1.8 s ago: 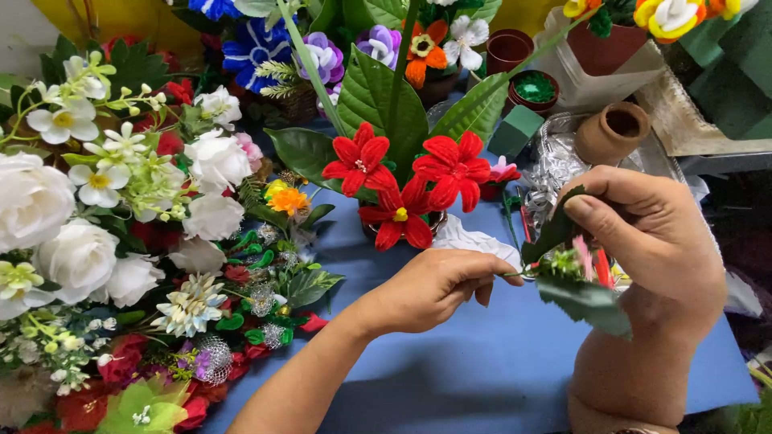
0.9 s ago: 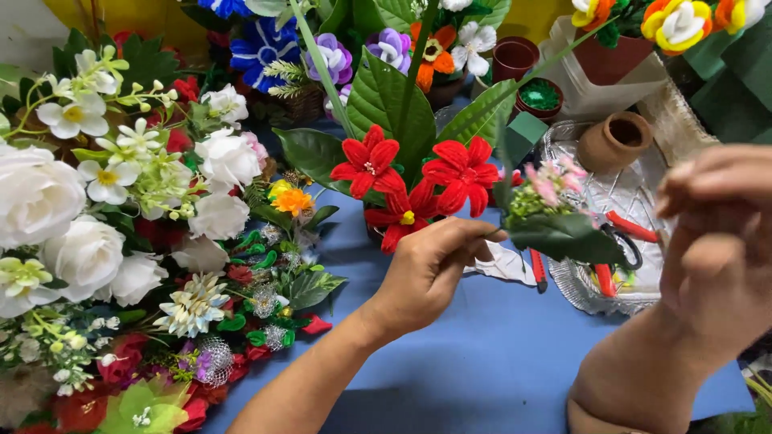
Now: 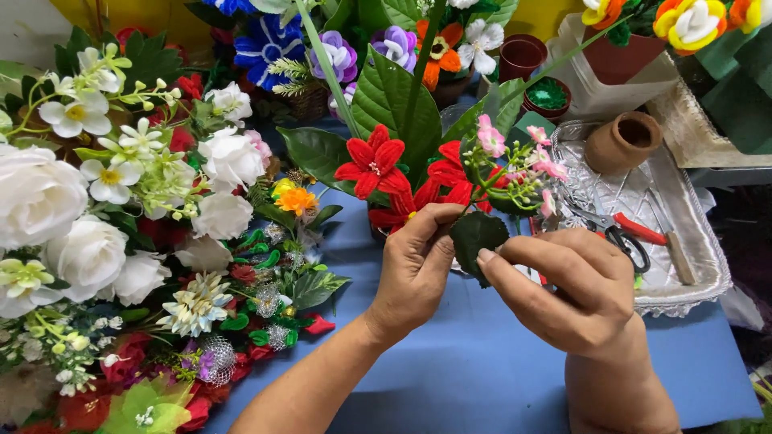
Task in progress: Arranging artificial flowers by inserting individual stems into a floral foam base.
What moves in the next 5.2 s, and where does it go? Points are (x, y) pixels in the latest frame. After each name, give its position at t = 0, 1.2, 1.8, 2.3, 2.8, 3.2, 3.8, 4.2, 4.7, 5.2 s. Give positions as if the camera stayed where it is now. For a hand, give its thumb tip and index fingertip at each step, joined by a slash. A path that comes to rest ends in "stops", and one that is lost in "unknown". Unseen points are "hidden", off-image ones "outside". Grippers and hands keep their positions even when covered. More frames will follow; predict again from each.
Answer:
pink blossom sprig with dark green leaves: (504, 193) (478, 172) (542, 251) (553, 321) (549, 210) (532, 199) (395, 151) (372, 158) (385, 176) (365, 163)
left hand: (457, 232)/(471, 217) (440, 221)/(458, 212) (461, 260)/(493, 246) (472, 272)/(514, 280) (463, 247)/(491, 227) (475, 250)/(492, 235) (406, 211)/(420, 193) (416, 209)/(428, 197) (414, 204)/(435, 188) (402, 202)/(421, 189)
right hand: (503, 264)/(485, 261) (481, 256)/(484, 246) (560, 178)/(559, 165) (457, 218)/(450, 187) (730, 194)/(674, 152) (576, 219)/(554, 208) (429, 244)/(424, 229) (434, 236)/(420, 231) (440, 230)/(421, 223) (437, 227)/(416, 216)

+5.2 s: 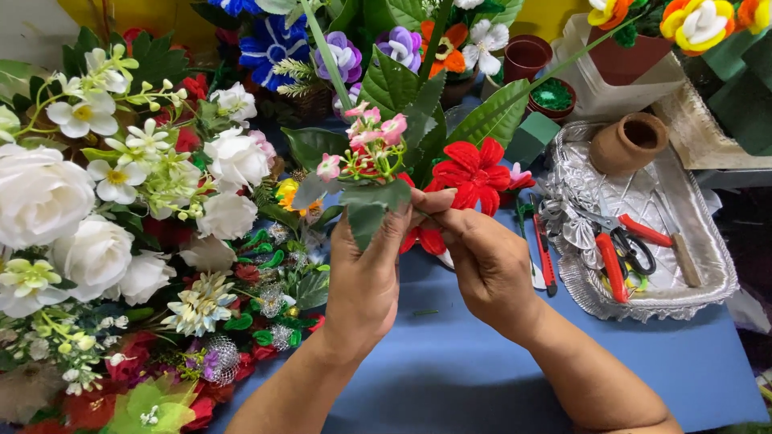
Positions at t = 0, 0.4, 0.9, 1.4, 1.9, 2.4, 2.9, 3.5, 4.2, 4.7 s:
left hand: (408, 202)/(428, 189) (404, 201)/(427, 197) (401, 196)/(421, 195) (400, 197)/(420, 197) (397, 194)/(416, 199) (397, 195)/(416, 202) (415, 211)/(430, 201) (413, 202)/(418, 179) (402, 192)/(427, 194) (393, 192)/(417, 181)
right hand: (443, 228)/(422, 216) (447, 232)/(427, 221) (448, 228)/(427, 222) (441, 221)/(418, 220) (448, 229)/(429, 217) (445, 226)/(429, 211) (448, 233)/(425, 229) (442, 229)/(421, 223) (423, 231)/(404, 228) (425, 228)/(410, 229)

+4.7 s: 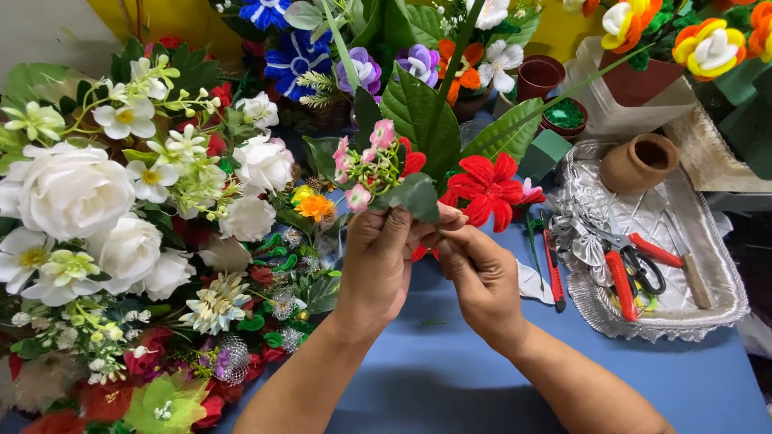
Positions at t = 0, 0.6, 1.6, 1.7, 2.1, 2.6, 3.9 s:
pink blossom sprig with dark green leaves: (380, 175) (371, 161) (371, 159) (370, 158) (378, 154) (391, 163) (418, 181)
left hand: (409, 203)/(432, 193) (401, 195)/(420, 210) (404, 189)/(417, 203) (403, 190)/(417, 203) (403, 188)/(417, 205) (418, 191)/(439, 207) (446, 215)/(475, 216)
right hand: (439, 239)/(424, 239) (452, 233)/(433, 241) (442, 242)/(424, 240) (441, 244)/(427, 241) (438, 245)/(424, 251) (441, 237)/(422, 250) (469, 230)/(453, 251)

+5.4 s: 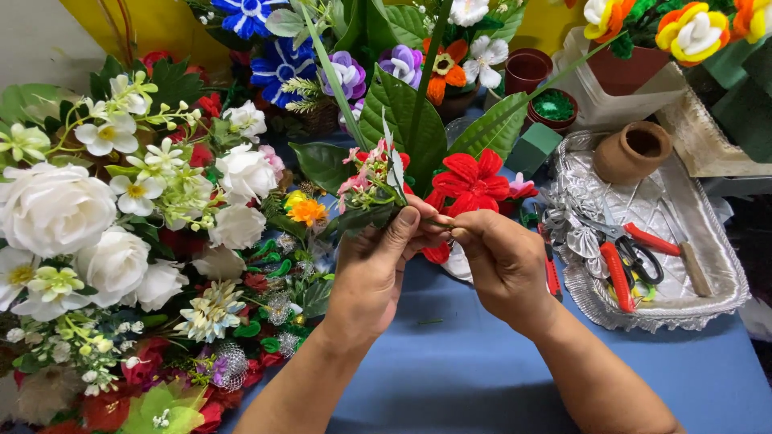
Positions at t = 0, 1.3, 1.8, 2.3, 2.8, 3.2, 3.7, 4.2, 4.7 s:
pink blossom sprig with dark green leaves: (376, 183) (367, 195) (375, 202) (376, 199) (404, 193) (400, 170) (505, 182) (525, 189) (536, 191)
left hand: (412, 212)/(432, 213) (394, 249)/(411, 218) (390, 249)/(420, 224) (386, 250)/(418, 227) (389, 235)/(410, 243) (398, 212)/(408, 232) (487, 259)/(502, 258) (490, 269)/(506, 255) (481, 252)/(490, 238)
right hand: (460, 232)/(450, 228) (462, 233)/(443, 240) (456, 231)/(437, 239) (458, 231)/(440, 242) (451, 229)/(432, 243) (459, 241)/(445, 224) (486, 222)/(486, 207) (510, 224)/(510, 232) (515, 214)/(514, 203)

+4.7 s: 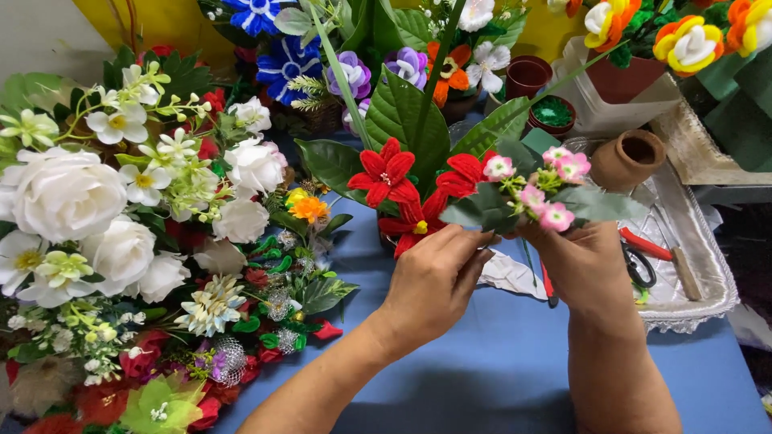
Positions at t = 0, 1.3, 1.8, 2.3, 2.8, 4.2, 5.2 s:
pink blossom sprig with dark green leaves: (540, 193) (605, 149) (516, 97) (453, 122) (422, 151) (411, 156) (410, 159)
left hand: (486, 251)/(494, 238) (401, 197)/(409, 163) (406, 202)/(406, 179) (406, 203)/(404, 180) (408, 205)/(402, 182) (405, 206)/(394, 183) (401, 206)/(392, 183)
right hand: (520, 215)/(519, 204) (585, 173)/(619, 163) (512, 130)/(560, 102) (475, 151)/(476, 128) (451, 166)/(444, 149) (433, 165)/(432, 160) (437, 159)/(432, 160)

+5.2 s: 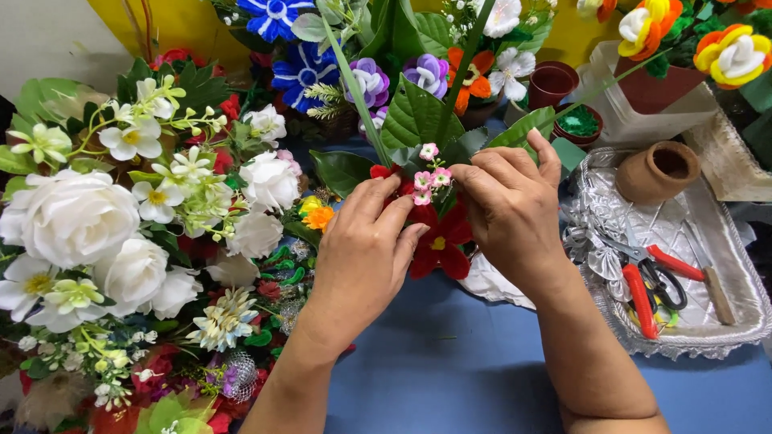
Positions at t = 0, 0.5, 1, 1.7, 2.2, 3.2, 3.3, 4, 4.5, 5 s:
left hand: (422, 223)/(412, 199) (424, 225)/(417, 195) (424, 228)/(413, 195) (426, 229)/(413, 196) (427, 230)/(416, 196) (426, 227)/(409, 184) (426, 226)/(409, 183) (394, 199)/(396, 161) (395, 202)/(392, 144) (395, 207)/(412, 159)
right hand: (460, 174)/(455, 175) (469, 179)/(453, 181) (455, 192)/(460, 189) (442, 214)/(445, 168) (462, 194)/(447, 185) (456, 203)/(457, 207) (458, 197)/(457, 207) (439, 217)/(444, 214) (439, 201)/(441, 180) (437, 203)/(442, 174)

